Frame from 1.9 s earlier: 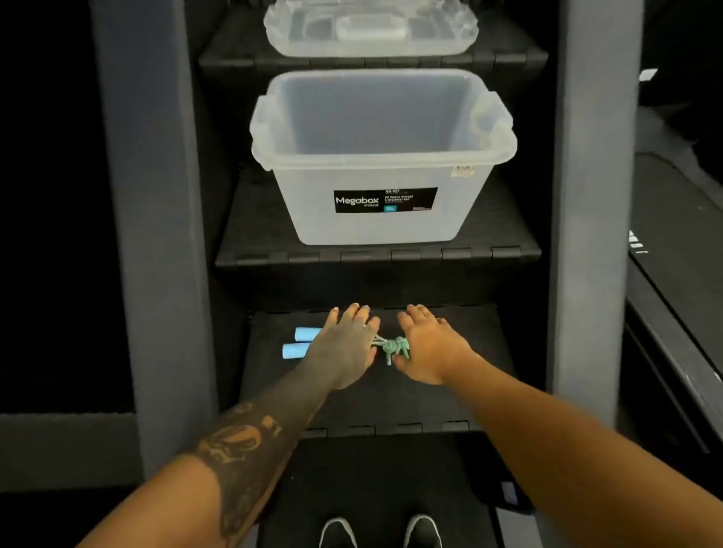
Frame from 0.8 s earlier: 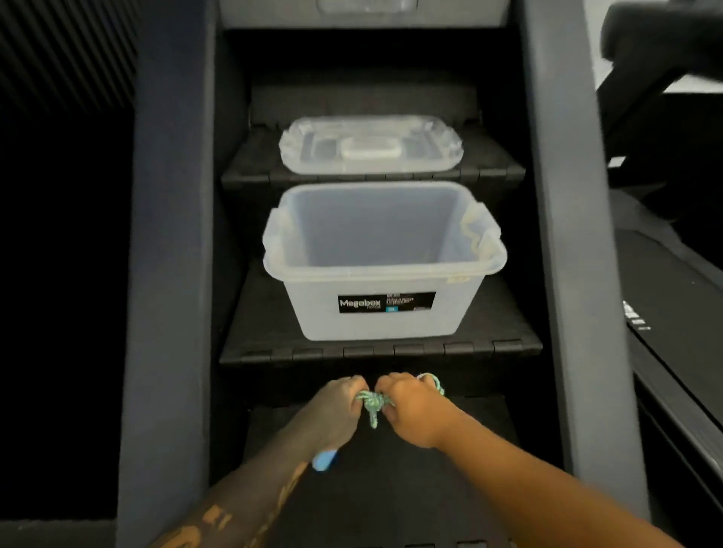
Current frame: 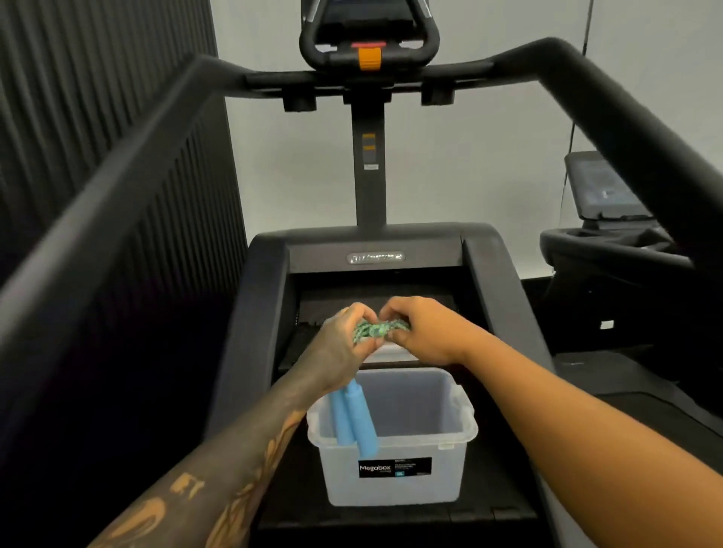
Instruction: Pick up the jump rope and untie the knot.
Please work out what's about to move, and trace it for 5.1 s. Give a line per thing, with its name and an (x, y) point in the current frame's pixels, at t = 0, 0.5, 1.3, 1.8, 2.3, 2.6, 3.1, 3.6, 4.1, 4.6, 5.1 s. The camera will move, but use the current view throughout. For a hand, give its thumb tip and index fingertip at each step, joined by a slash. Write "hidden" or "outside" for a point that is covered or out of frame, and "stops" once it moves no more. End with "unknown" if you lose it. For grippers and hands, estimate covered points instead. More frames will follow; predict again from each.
green jump rope with blue handles: (371, 334) (383, 302) (386, 278) (377, 283) (363, 293) (367, 284) (371, 292) (366, 283) (350, 281) (351, 293) (343, 284)
left hand: (382, 337)/(378, 325) (384, 281)/(385, 296) (380, 256)/(369, 230) (368, 269)/(377, 259) (366, 277)/(366, 269) (357, 268)/(362, 257) (360, 274)/(363, 262) (355, 276)/(359, 266) (364, 274)/(350, 268) (348, 272)/(369, 273) (346, 261)/(343, 261)
right hand: (386, 331)/(379, 320) (392, 293)/(382, 254) (387, 263)/(391, 264) (376, 271)/(387, 274) (369, 284)/(381, 282) (370, 273)/(379, 271) (377, 274)/(385, 276) (376, 277)/(385, 280) (365, 283)/(366, 285) (355, 257)/(349, 264) (355, 254)/(370, 269)

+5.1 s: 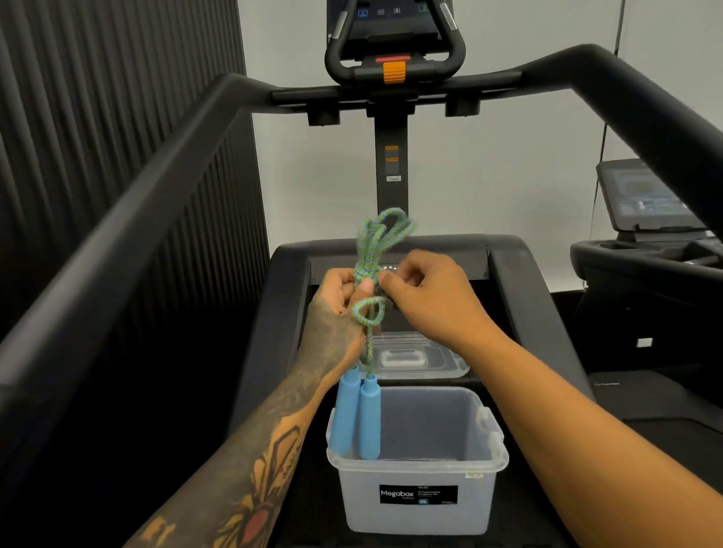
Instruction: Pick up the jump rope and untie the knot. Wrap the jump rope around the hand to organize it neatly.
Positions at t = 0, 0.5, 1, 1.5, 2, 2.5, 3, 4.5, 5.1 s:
green jump rope with blue handles: (368, 303) (380, 307) (381, 307) (383, 301) (371, 307) (376, 306) (377, 299) (354, 317) (373, 297)
left hand: (371, 278)/(368, 277) (378, 281)/(377, 257) (381, 289)/(378, 272) (377, 273)/(372, 266) (342, 249)/(355, 260) (362, 247)/(377, 253) (359, 250)/(403, 252) (362, 217)/(363, 251) (375, 329)/(381, 305)
right hand: (381, 271)/(396, 286) (385, 282)/(394, 294) (385, 285)/(378, 293) (389, 281)/(382, 284) (380, 282)/(382, 295) (385, 278)/(384, 297) (390, 279)/(382, 294) (389, 336)/(381, 292) (393, 261)/(379, 257)

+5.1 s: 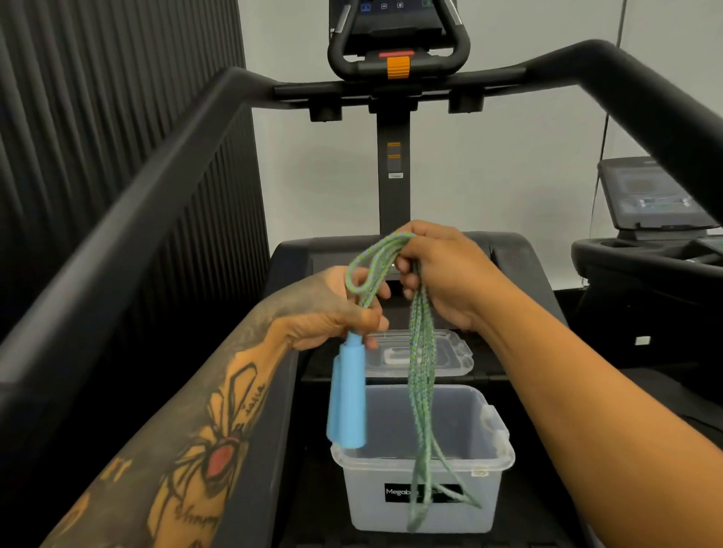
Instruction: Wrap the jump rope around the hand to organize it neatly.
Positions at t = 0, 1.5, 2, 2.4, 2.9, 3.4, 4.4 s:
green jump rope with blue handles: (384, 294) (371, 305) (360, 294) (364, 307) (362, 305) (347, 299) (334, 308)
left hand: (386, 327)/(392, 302) (385, 285)/(387, 313) (406, 295)/(429, 319) (395, 288)/(434, 302) (395, 301)/(450, 282) (374, 290)/(424, 258) (377, 276)/(417, 298)
right hand: (404, 258)/(391, 253) (378, 255)/(393, 276) (362, 250)/(363, 267) (371, 262)/(363, 269) (379, 273)/(368, 278) (349, 351)/(358, 382) (357, 244)/(362, 248)

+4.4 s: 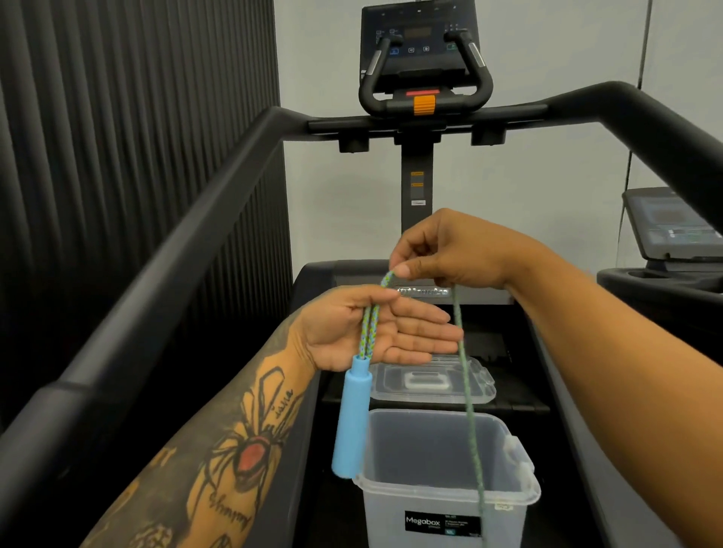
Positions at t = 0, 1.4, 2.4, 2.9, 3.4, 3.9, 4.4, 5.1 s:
green jump rope with blue handles: (368, 330) (375, 321) (389, 318) (369, 313) (388, 315) (388, 307) (385, 308) (404, 321)
left hand: (410, 302)/(446, 324) (402, 267)/(452, 298) (423, 270)/(470, 297) (393, 268)/(433, 285) (423, 286)/(453, 304) (414, 259)/(462, 278) (405, 264)/(450, 279) (444, 298)/(475, 310)
right hand: (392, 272)/(395, 276) (386, 314)/(398, 327) (403, 268)/(398, 276) (395, 394)/(421, 418) (396, 251)/(404, 254) (411, 275)/(390, 274) (407, 344)/(388, 355) (415, 246)/(428, 263)

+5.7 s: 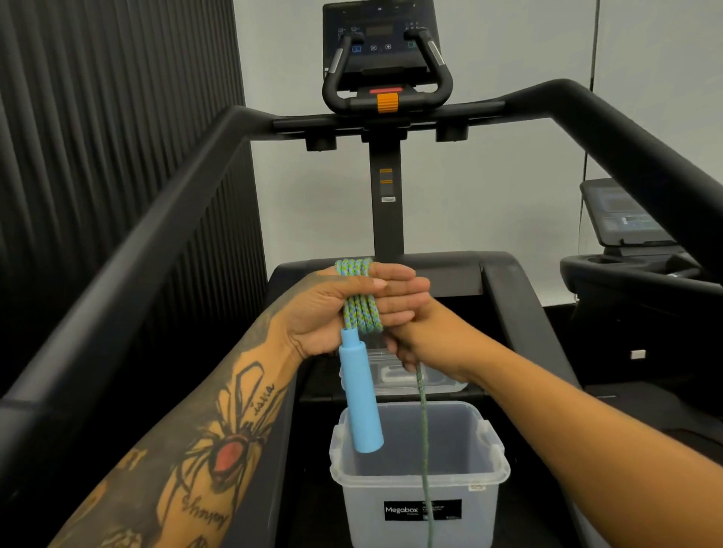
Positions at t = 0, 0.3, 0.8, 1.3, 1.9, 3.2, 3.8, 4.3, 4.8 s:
green jump rope with blue handles: (359, 307) (348, 304) (366, 308) (364, 301) (352, 304) (356, 295) (376, 304) (377, 299) (375, 295)
left hand: (389, 289)/(421, 283) (375, 287)/(402, 283) (401, 286)/(426, 292) (393, 270)/(423, 281) (375, 276)/(405, 287) (374, 266)/(397, 269) (405, 281)/(429, 288) (401, 272)/(418, 273) (394, 273)/(412, 265)
right hand: (385, 326)/(374, 334) (373, 358)/(389, 379) (379, 237)/(389, 254) (409, 318)/(389, 319) (395, 351)/(409, 371) (388, 339)/(386, 365) (392, 232)/(405, 251) (418, 308)/(393, 311) (382, 338)/(384, 371)

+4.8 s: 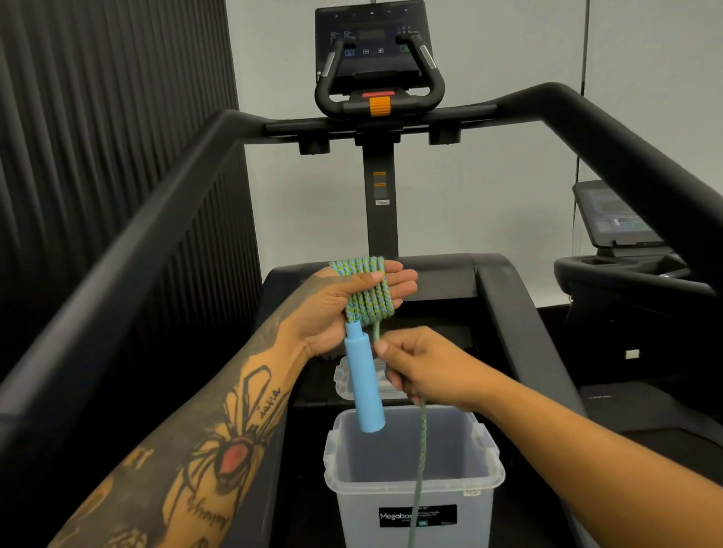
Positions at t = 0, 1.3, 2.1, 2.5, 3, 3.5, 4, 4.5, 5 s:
green jump rope with blue handles: (365, 299) (380, 306) (371, 305) (379, 317) (382, 309) (379, 307) (394, 337) (395, 336) (398, 315)
left hand: (384, 277)/(403, 269) (405, 287)/(424, 281) (391, 283)/(406, 283) (400, 291)/(427, 302) (403, 281)/(428, 291) (386, 269)/(413, 288) (425, 350)/(417, 348) (415, 363)/(425, 354) (398, 309)/(407, 306)
right hand: (372, 343)/(374, 376) (397, 294)/(392, 295) (386, 337)/(411, 361) (383, 259)/(391, 271) (402, 310)/(388, 307) (379, 378)/(406, 393) (387, 314)/(388, 291) (392, 313)/(381, 312) (388, 308)/(398, 302)

